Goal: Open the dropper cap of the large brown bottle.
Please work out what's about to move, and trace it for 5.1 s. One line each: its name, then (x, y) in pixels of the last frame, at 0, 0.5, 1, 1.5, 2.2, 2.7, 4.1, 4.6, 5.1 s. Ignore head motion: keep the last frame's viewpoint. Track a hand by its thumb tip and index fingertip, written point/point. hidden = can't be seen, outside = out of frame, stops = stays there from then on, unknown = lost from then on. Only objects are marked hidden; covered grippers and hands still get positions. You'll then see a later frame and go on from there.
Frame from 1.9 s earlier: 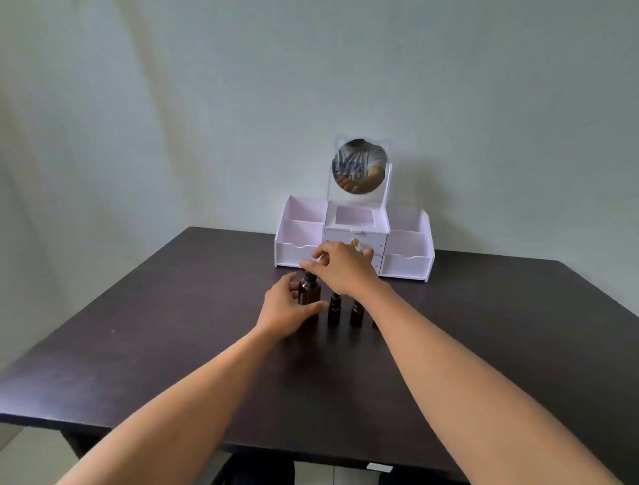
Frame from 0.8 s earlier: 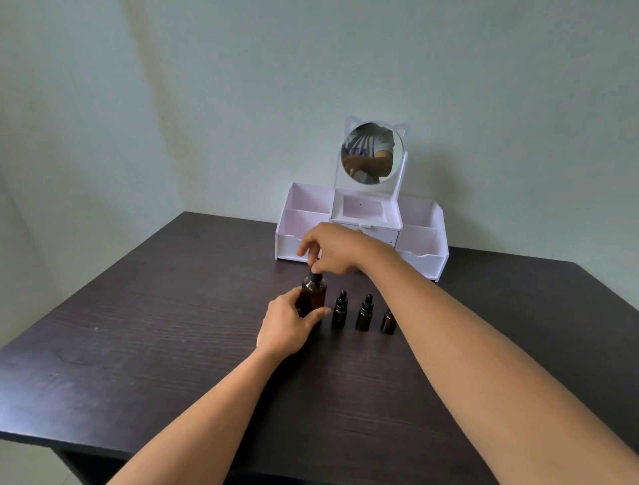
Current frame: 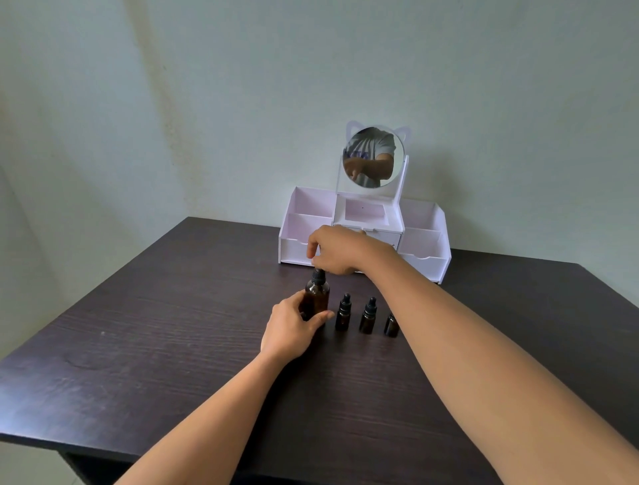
small brown bottle: (342, 319) (342, 319) (343, 319) (332, 323) (315, 330) stops
small black dropper cap: (345, 302) (345, 302) (345, 302) (334, 308) (317, 317) (316, 319) (332, 305) (333, 312) (333, 312)
left hand: (332, 311)/(313, 289) (333, 311)/(316, 291) (334, 324)/(292, 285) (335, 345)/(302, 332) (325, 336)/(311, 325) (325, 335)/(312, 325) (326, 336)/(310, 322) stops
right hand: (315, 261)/(313, 259) (307, 272)/(312, 250) (341, 309)/(344, 295) (306, 324)/(331, 318) (316, 306)/(314, 304) (309, 318)/(312, 305) (344, 298)/(338, 283) (320, 257)/(325, 262) (314, 258)/(320, 263)

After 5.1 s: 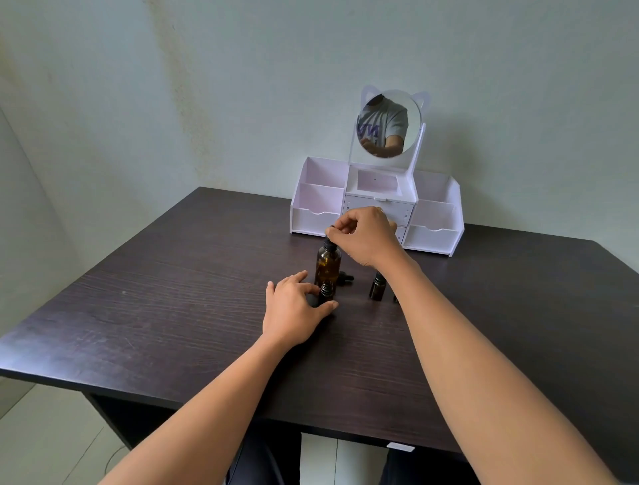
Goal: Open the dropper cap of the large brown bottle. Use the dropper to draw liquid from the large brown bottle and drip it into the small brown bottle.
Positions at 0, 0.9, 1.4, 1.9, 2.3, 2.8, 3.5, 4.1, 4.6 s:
large black-capped glass dropper: (330, 244) (331, 242) (332, 241) (330, 239) (330, 241) (330, 236) (350, 183) (347, 217) (340, 233)
right hand: (327, 225)/(333, 230) (329, 226)/(333, 229) (327, 227)/(330, 226) (324, 226)/(333, 223) (328, 231)/(330, 232) (330, 223)/(332, 222) (352, 170)/(356, 172) (347, 204)/(351, 203) (339, 220)/(344, 218)

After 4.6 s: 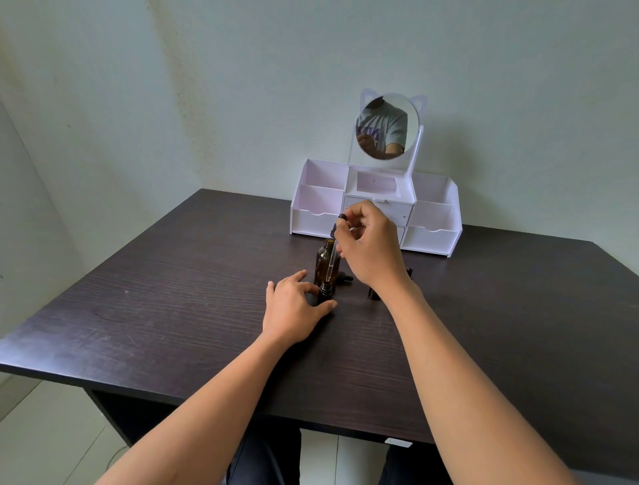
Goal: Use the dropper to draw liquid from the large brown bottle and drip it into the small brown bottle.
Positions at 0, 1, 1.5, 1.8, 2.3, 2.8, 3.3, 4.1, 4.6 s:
large black-capped glass dropper: (337, 231) (334, 234) (332, 235) (331, 236) (330, 235) (331, 239) (330, 238) (351, 194) (339, 210)
right hand: (338, 220)/(342, 219) (333, 223)/(337, 220) (331, 224)/(334, 224) (330, 225)/(332, 225) (330, 224)/(332, 215) (322, 233)/(332, 227) (321, 234)/(331, 223) (350, 184)/(355, 179) (339, 200)/(340, 193)

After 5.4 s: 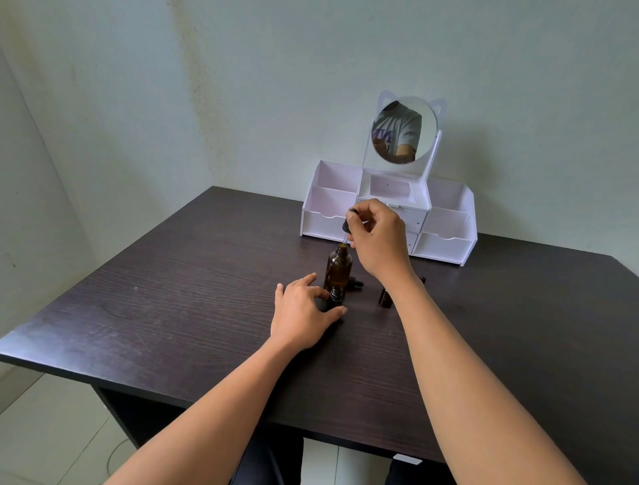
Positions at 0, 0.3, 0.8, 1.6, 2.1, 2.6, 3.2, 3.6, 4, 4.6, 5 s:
large black-capped glass dropper: (348, 225) (348, 226) (347, 227) (343, 241) (343, 247) (342, 246) (341, 246) (340, 247) (340, 247) (359, 205) (382, 182)
right hand: (349, 212)/(348, 213) (349, 212)/(347, 214) (348, 213)/(349, 209) (345, 228)/(345, 228) (339, 234)/(342, 233) (339, 236)/(344, 236) (339, 234)/(342, 238) (337, 236)/(342, 238) (339, 234)/(342, 237) (363, 190)/(364, 192) (392, 163)/(393, 167)

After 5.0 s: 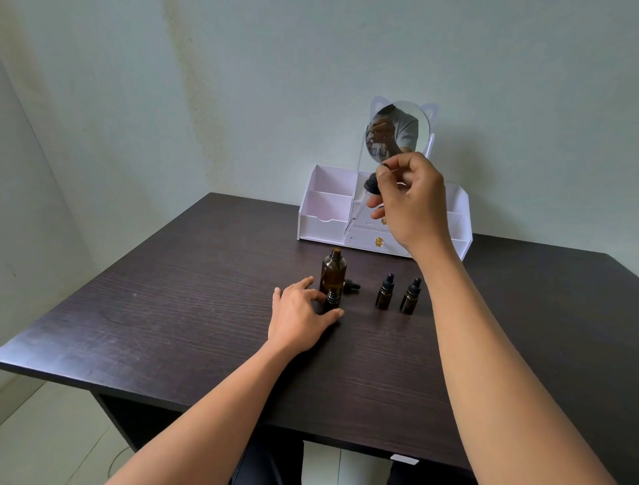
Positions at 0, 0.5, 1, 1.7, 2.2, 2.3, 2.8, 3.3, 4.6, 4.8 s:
large black-capped glass dropper: (373, 185) (359, 217) (349, 237) (348, 239) (347, 239) (347, 239) (346, 243) stops
right hand: (383, 166)/(385, 170) (364, 205)/(365, 203) (351, 225)/(351, 224) (350, 228)/(351, 226) (352, 226)/(350, 228) (352, 227)/(350, 228) (349, 229)/(348, 232) (345, 232)/(345, 234) (338, 237)/(343, 232) (339, 236)/(344, 232)

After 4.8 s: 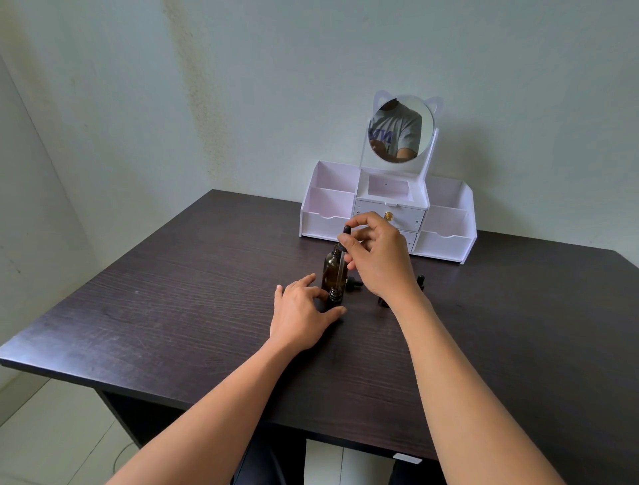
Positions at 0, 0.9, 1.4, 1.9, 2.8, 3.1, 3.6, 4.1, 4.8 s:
large black-capped glass dropper: (344, 243) (358, 201) (348, 218) (345, 224) (342, 228) (341, 230) (339, 239) (338, 246) (343, 229)
right hand: (342, 233)/(346, 229) (362, 192)/(365, 186) (351, 205)/(351, 201) (348, 212)/(346, 211) (344, 214)/(343, 216) (343, 216)/(342, 219) (339, 224)/(341, 225) (338, 229)/(339, 231) (344, 216)/(346, 216)

